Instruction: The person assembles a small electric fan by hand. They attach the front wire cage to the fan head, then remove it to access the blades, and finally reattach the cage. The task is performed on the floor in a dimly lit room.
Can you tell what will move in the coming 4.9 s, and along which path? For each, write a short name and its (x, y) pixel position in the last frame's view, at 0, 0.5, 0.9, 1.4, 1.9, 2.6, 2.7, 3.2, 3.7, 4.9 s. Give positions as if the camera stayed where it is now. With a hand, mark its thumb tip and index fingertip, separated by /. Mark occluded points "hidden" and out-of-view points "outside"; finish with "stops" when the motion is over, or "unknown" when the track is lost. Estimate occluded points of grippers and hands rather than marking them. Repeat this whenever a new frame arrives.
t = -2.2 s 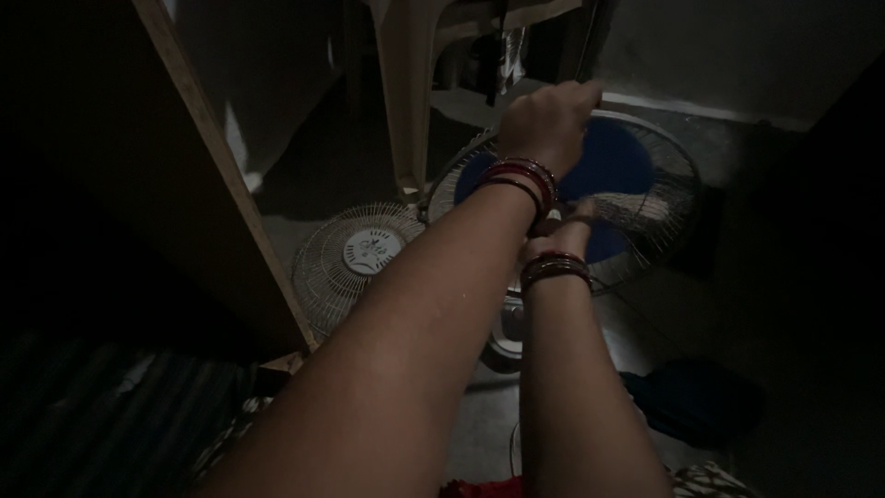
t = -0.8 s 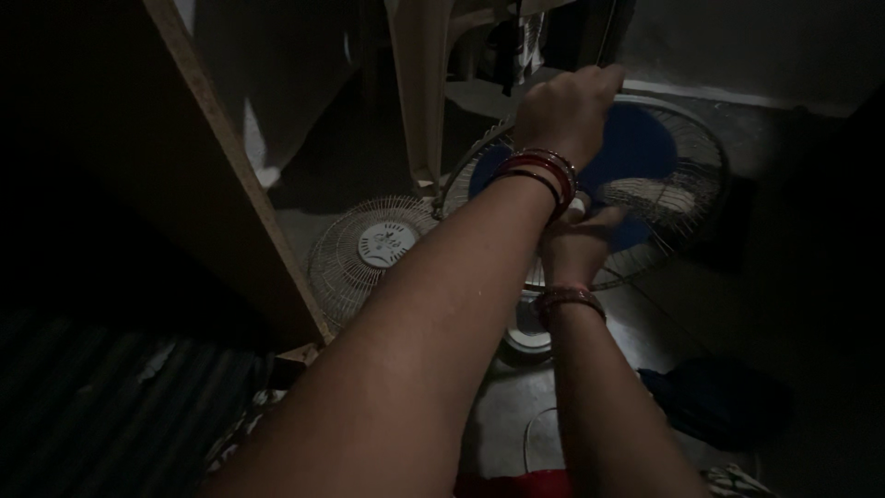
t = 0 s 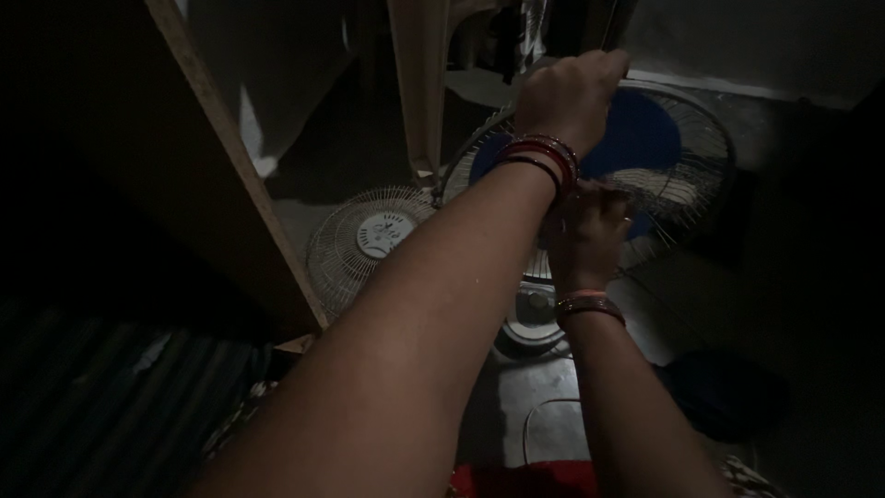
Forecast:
blue three-blade fan propeller: (592, 166) (592, 166) (592, 166) (592, 166) (592, 166) (575, 156) (575, 149) (562, 150) (567, 145) (550, 147)
small white blade cap nut: (572, 198) (568, 200) hidden hidden hidden (586, 180) (589, 181) (594, 186) hidden (579, 175)
left hand: (599, 85)/(605, 78) (596, 91)/(602, 83) (593, 91)/(609, 76) (590, 86)/(601, 84) (598, 89)/(603, 81) (553, 200)/(585, 157) (556, 206)/(574, 151) (568, 158)/(549, 147) (555, 168)/(559, 158) (560, 148)/(560, 140)
right hand: (550, 206)/(571, 182) (545, 197)/(588, 188) (579, 176)/(575, 187) (584, 196)/(580, 194) (551, 207)/(581, 189) (559, 178)/(596, 172) (561, 175)/(627, 164) (583, 170)/(605, 182) (576, 209)/(595, 166) (546, 198)/(557, 159)

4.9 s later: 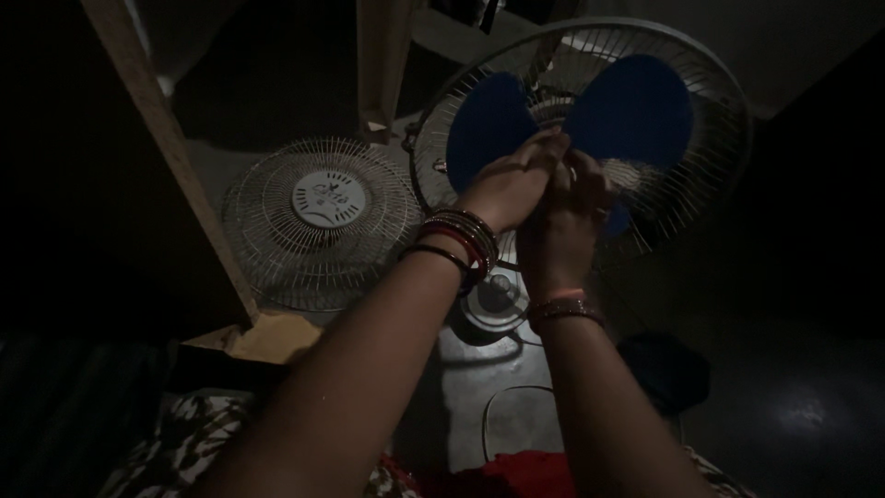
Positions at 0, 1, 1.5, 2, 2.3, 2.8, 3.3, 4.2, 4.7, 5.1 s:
blue three-blade fan propeller: (567, 141) (569, 140) (570, 151) (581, 151) (599, 152) (595, 154) (578, 165) (574, 158) (571, 164) (573, 167)
left hand: (562, 141)/(554, 130) (556, 162)/(544, 140) (530, 226)/(564, 172) (542, 229)/(563, 189) (554, 186)/(573, 155) (567, 153)/(588, 122) (565, 163)/(564, 152) (571, 141)/(574, 141) (573, 137)/(571, 143) (566, 154)/(569, 145)
right hand: (531, 195)/(553, 153) (535, 186)/(559, 152) (565, 186)/(573, 162) (561, 193)/(574, 167) (552, 197)/(579, 171) (542, 200)/(586, 168) (585, 197)/(579, 204) (542, 198)/(585, 167) (555, 176)/(594, 163) (575, 182)/(564, 198)

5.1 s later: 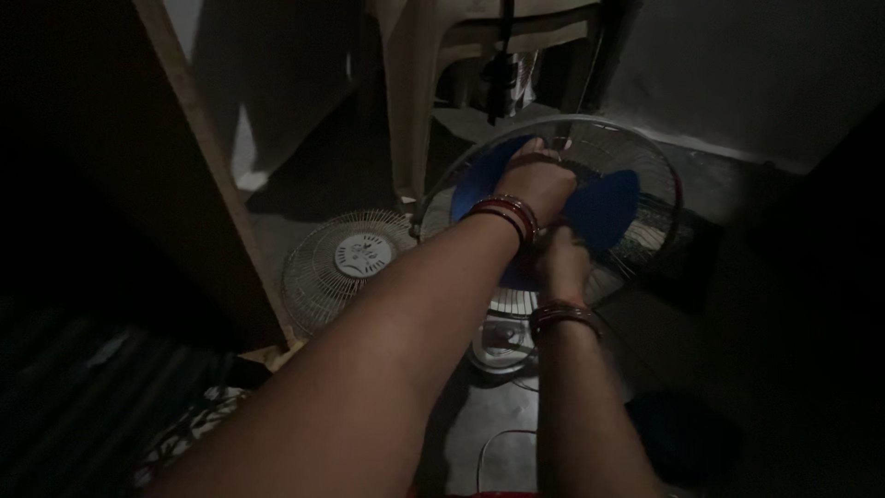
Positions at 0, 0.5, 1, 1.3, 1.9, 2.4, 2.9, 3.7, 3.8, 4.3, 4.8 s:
left hand: (545, 204)/(549, 196) (547, 198)/(552, 194) (541, 193)/(557, 184) (543, 191)/(554, 185) (544, 185)/(546, 189) (546, 194)/(552, 184) (543, 185)/(550, 184) stops
right hand: (558, 228)/(555, 242) (529, 231)/(565, 220) (541, 239)/(571, 227) (525, 243)/(564, 228) (514, 233)/(546, 212) (565, 229)/(530, 228) (519, 243)/(558, 216) (505, 241)/(547, 214) (512, 236)/(558, 216) (571, 229)/(540, 238) (533, 233)/(558, 216)

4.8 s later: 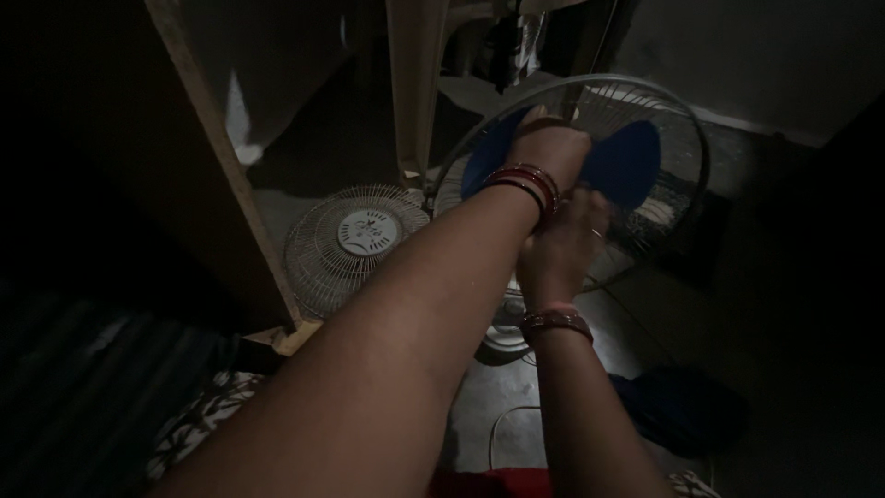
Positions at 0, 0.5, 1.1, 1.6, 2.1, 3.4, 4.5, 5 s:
blue three-blade fan propeller: (563, 183) (562, 188) (561, 189) (559, 185) (543, 176) stops
small white blade cap nut: hidden (567, 209) (552, 241) (529, 281) hidden hidden hidden hidden
left hand: (560, 159)/(565, 159) (559, 160)/(560, 169) (557, 162)/(560, 175) (557, 165)/(561, 170) (551, 251)/(592, 198) (508, 286)/(534, 253) (492, 274)/(559, 198) (484, 295)/(530, 236)
right hand: (546, 210)/(573, 192) (560, 199)/(576, 205) (567, 227)/(544, 213) (544, 271)/(534, 260) (543, 257)/(539, 250) (479, 297)/(483, 277) (563, 250)/(544, 215) (542, 279)/(522, 245)

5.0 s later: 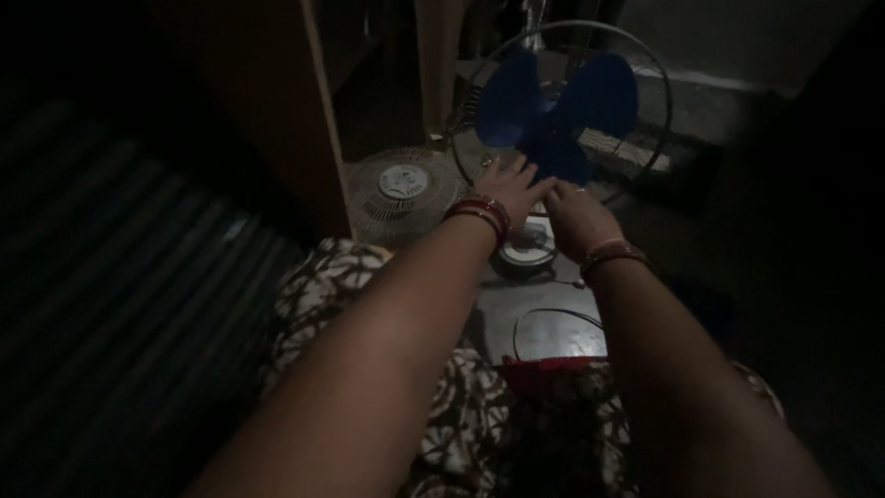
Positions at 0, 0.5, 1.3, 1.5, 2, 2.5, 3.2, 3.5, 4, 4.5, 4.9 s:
small white blade cap nut: hidden hidden hidden hidden hidden (521, 218) hidden hidden hidden (445, 201) (410, 196)
left hand: (515, 227)/(552, 176) (508, 232)/(530, 197) (509, 254)/(523, 213) (521, 254)/(526, 213) (516, 252)/(526, 208) (492, 257)/(519, 228) (502, 262)/(521, 216) (507, 265)/(515, 214) (506, 217)/(508, 205) (452, 200)/(439, 200) (409, 191)/(420, 193)
right hand: (563, 212)/(545, 186) (533, 230)/(531, 216) (521, 263)/(529, 226) (524, 245)/(526, 226) (525, 239)/(526, 226) (526, 249)/(525, 221) (534, 249)/(524, 230) (522, 257)/(521, 229) (498, 243)/(497, 213) (457, 236)/(462, 208) (487, 295)/(486, 279)

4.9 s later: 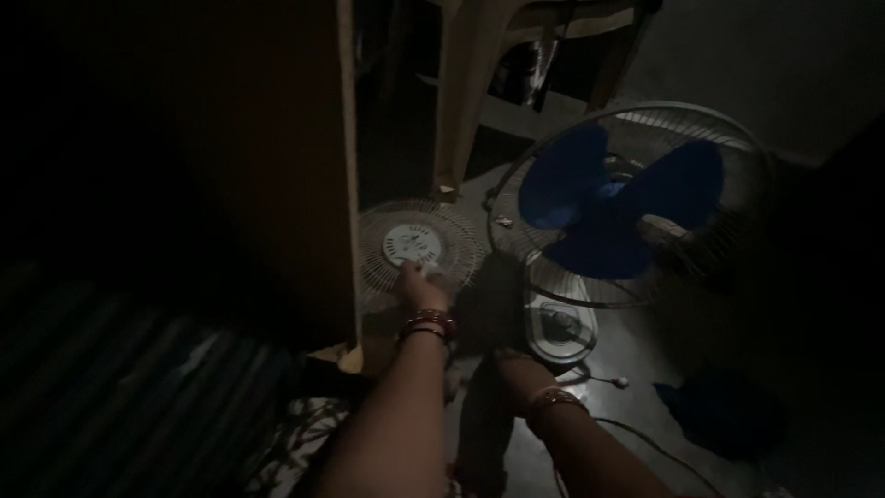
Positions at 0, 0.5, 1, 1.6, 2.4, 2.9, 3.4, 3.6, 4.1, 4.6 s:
blue three-blade fan propeller: (615, 205) (615, 205) (615, 205) (610, 200) (623, 200) (623, 198) (627, 210) (624, 214) (627, 214) (634, 202)
small white blade cap nut: (412, 267) (424, 276) (441, 290) stops
left hand: (412, 261)/(423, 262) (446, 256)/(443, 251) (540, 259)/(520, 212) (596, 259)/(566, 201) (603, 237)/(561, 189) (633, 192)/(631, 148) (699, 103)/(651, 119) (706, 141)/(653, 126) (701, 133)/(652, 121) (704, 134)/(657, 118)
right hand: (498, 385)/(496, 363) (497, 376)/(504, 375) (551, 259)/(552, 248) (575, 245)/(584, 196) (668, 201)/(646, 215) (631, 188)/(601, 198) (651, 197)/(602, 217) (644, 215)/(591, 232) (605, 196)/(582, 227) (549, 241)/(585, 188)

